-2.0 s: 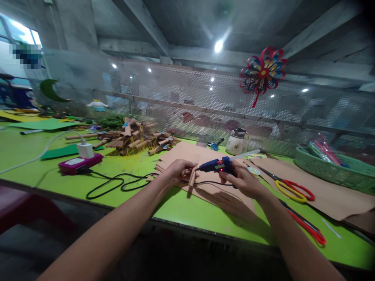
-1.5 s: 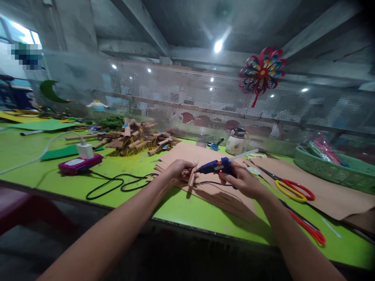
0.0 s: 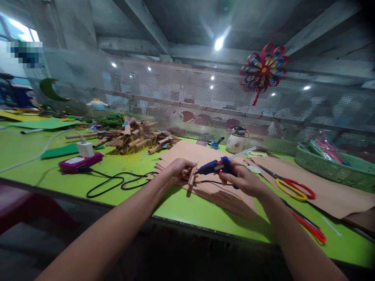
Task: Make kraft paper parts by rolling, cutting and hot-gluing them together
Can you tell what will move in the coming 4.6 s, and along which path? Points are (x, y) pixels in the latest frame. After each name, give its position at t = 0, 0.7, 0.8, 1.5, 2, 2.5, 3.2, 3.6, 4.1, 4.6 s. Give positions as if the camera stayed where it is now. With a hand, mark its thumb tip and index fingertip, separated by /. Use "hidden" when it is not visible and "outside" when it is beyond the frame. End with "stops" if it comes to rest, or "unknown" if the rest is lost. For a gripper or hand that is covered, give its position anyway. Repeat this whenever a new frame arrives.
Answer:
right hand: (223, 175)/(221, 174) (221, 179)/(220, 180) (221, 179)/(221, 181) (221, 178)/(221, 179) (221, 180)/(221, 180) (221, 177)/(220, 177) (220, 180)/(220, 181) (221, 181)/(221, 182) (219, 180)/(220, 182) (221, 175)/(220, 174)

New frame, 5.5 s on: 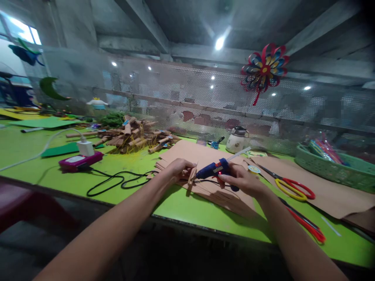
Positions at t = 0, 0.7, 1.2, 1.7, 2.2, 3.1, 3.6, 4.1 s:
blue hot glue gun: (215, 169) (220, 163) (218, 166) (221, 161) (219, 162) (216, 167) (219, 164) (225, 159)
right hand: (221, 177)/(220, 178) (222, 170)/(221, 169) (221, 172)/(220, 172) (224, 168)/(223, 168) (221, 169)/(221, 169) (220, 174)/(218, 174) (226, 171)/(222, 171) (230, 164)/(226, 165)

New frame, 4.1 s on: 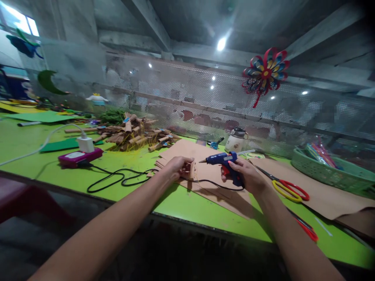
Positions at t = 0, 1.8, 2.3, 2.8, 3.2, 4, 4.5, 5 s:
folded kraft paper strip: (192, 170) (193, 165) (195, 168) (197, 166) (197, 164) (199, 164) stops
left hand: (194, 161)/(193, 163) (195, 160)/(192, 162) (197, 161)/(195, 163) (198, 161)/(197, 163) (197, 159)/(199, 160) (202, 161)/(200, 163) (202, 162)/(201, 164) (203, 163)/(201, 166)

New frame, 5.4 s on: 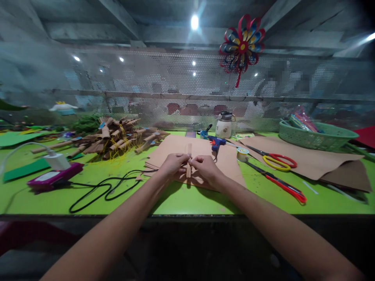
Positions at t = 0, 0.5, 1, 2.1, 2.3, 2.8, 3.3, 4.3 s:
right hand: (189, 160)/(191, 167) (185, 165)/(190, 170) (187, 166)/(191, 170) (188, 165)/(192, 170) (190, 161)/(193, 172) (186, 166)/(191, 173) (186, 165)/(192, 173) (189, 168)/(190, 172)

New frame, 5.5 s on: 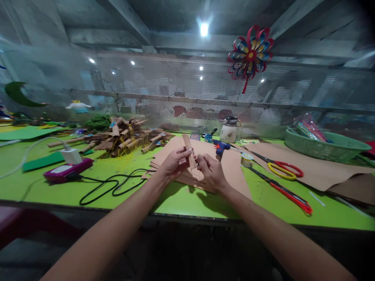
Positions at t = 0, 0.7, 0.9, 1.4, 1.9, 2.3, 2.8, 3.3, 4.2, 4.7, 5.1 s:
folded kraft paper strip: (190, 152) (192, 153) (191, 155) (191, 157) (190, 157) (189, 158) (187, 156) (189, 152) (197, 145) (197, 146) (192, 159)
left hand: (193, 153)/(193, 151) (194, 152)/(194, 151) (194, 151)/(192, 154) (195, 152)/(191, 155) (192, 148)/(191, 155) (191, 148)/(187, 155) (187, 145)/(186, 153) (196, 153)/(196, 156) (193, 154)/(195, 157) (188, 144)/(191, 132) (188, 165)/(187, 157)
right hand: (199, 158)/(196, 165) (196, 160)/(198, 168) (195, 162)/(198, 170) (193, 164)/(196, 171) (194, 163)/(196, 171) (192, 165)/(194, 171) (189, 167)/(195, 175) (195, 161)/(199, 171) (202, 157)/(206, 164) (202, 158)/(207, 163) (200, 166)/(207, 170)

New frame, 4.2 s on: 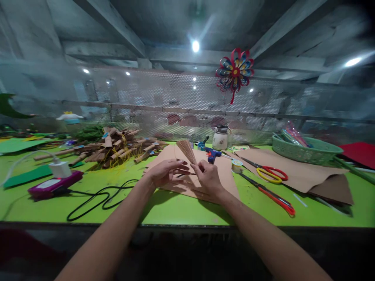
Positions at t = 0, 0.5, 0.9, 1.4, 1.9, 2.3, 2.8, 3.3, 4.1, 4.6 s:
folded kraft paper strip: (189, 154) (189, 155) (184, 168) (190, 176) (191, 178) stops
left hand: (184, 163)/(187, 165) (180, 153)/(182, 143) (180, 174)/(179, 166) (187, 177)/(179, 182) (187, 180)/(182, 185) (185, 183)/(181, 186) (186, 182)/(184, 186) (185, 181)/(180, 186) (189, 183)/(185, 187) (190, 183)/(190, 184)
right hand: (193, 165)/(198, 172) (194, 166)/(198, 171) (192, 174)/(198, 178) (194, 184)/(196, 170) (197, 184)/(201, 186) (196, 184)/(201, 187) (197, 190)/(194, 184) (198, 181)/(200, 184) (195, 182)/(198, 187) (195, 184)/(195, 188)

